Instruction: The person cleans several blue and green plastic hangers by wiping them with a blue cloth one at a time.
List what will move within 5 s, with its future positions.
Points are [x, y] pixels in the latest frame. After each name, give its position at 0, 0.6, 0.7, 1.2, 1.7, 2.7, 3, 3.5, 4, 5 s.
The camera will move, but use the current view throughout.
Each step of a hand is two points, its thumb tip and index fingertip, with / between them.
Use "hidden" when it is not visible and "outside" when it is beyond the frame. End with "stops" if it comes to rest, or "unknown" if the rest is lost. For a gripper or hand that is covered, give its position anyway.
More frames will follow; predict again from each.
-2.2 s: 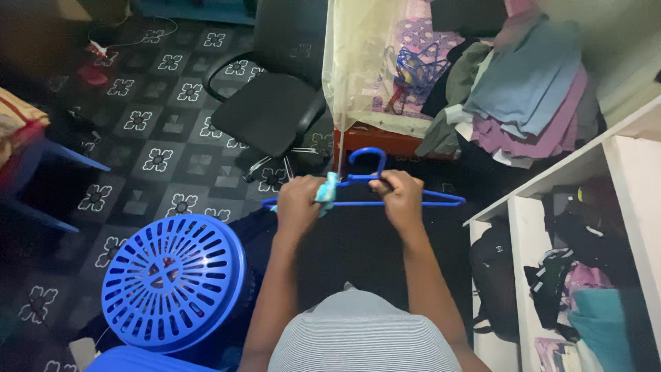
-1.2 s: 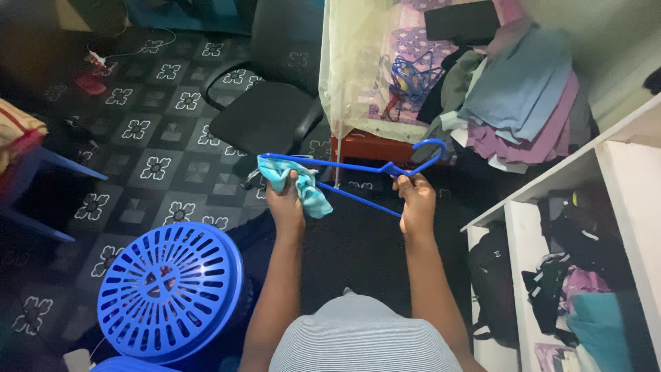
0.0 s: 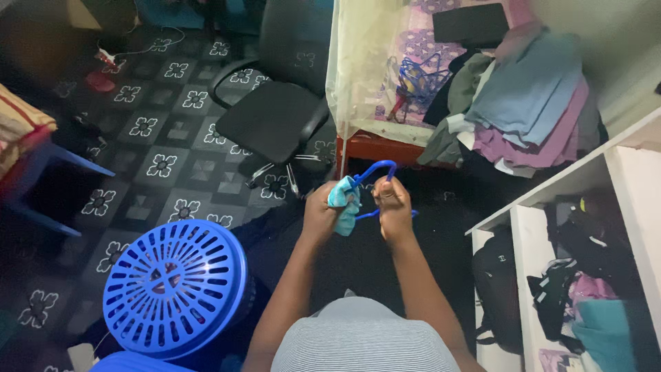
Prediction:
blue plastic hanger: [372, 194] [371, 197] [373, 197] [373, 195] [373, 195] [350, 198] [351, 208] [326, 190] [306, 205] [333, 201]
light blue cloth: [345, 203] [349, 200] [348, 202] [352, 197] [348, 197] [336, 199] [361, 205] [321, 189] [359, 204] [317, 197]
left hand: [351, 198]/[351, 192] [353, 193]/[351, 183] [351, 195]/[353, 188] [357, 192]/[356, 181] [354, 195]/[353, 186] [330, 201]/[336, 190] [349, 210]/[361, 193] [315, 193]/[320, 183] [350, 201]/[355, 195] [315, 201]/[321, 190]
right hand: [388, 182]/[378, 194] [377, 189]/[374, 200] [385, 193]/[377, 200] [383, 191]/[375, 200] [383, 191]/[374, 202] [420, 184]/[421, 180] [416, 195]/[405, 201] [418, 182]/[416, 176] [371, 199]/[368, 194] [391, 194]/[395, 193]

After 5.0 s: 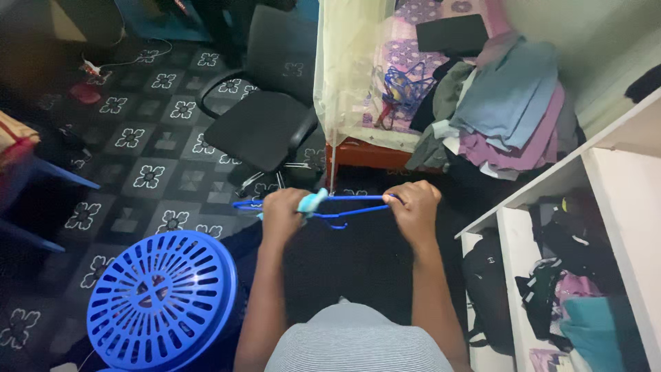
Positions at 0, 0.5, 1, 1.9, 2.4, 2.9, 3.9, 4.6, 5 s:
blue plastic hanger: [325, 206] [339, 208] [346, 206] [369, 211] [373, 213] [374, 214] [359, 211] [360, 195] [355, 192]
light blue cloth: [310, 203] [321, 205] [308, 201] [286, 190] [305, 203] [305, 206] [297, 207] [333, 218] [333, 207]
left hand: [308, 207]/[313, 196] [312, 204]/[320, 199] [297, 204]/[305, 194] [284, 190]/[280, 172] [296, 208]/[299, 195] [295, 210]/[300, 195] [289, 190]/[287, 188] [328, 217]/[334, 205] [336, 207]/[334, 202]
right hand: [383, 198]/[387, 196] [357, 206]/[362, 205] [366, 205]/[370, 202] [366, 208]/[374, 209] [367, 208]/[375, 210] [367, 208]/[375, 209] [369, 204]/[375, 206] [384, 190]/[384, 198] [377, 190]/[376, 201]

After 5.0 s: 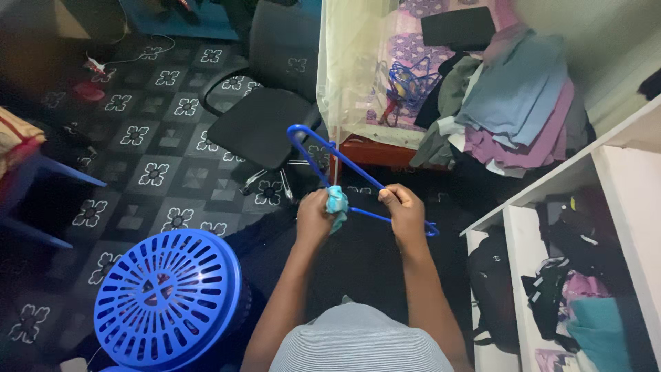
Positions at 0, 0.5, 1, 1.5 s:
blue plastic hanger: [358, 191] [358, 191] [360, 198] [371, 185]
light blue cloth: [336, 206] [332, 208] [338, 210] [313, 208]
left hand: [339, 205]/[337, 200] [334, 206]/[333, 197] [345, 210]/[342, 199] [322, 206]/[318, 194]
right hand: [380, 189]/[379, 200] [380, 191]/[381, 201] [379, 196]/[379, 204] [399, 189]/[396, 199]

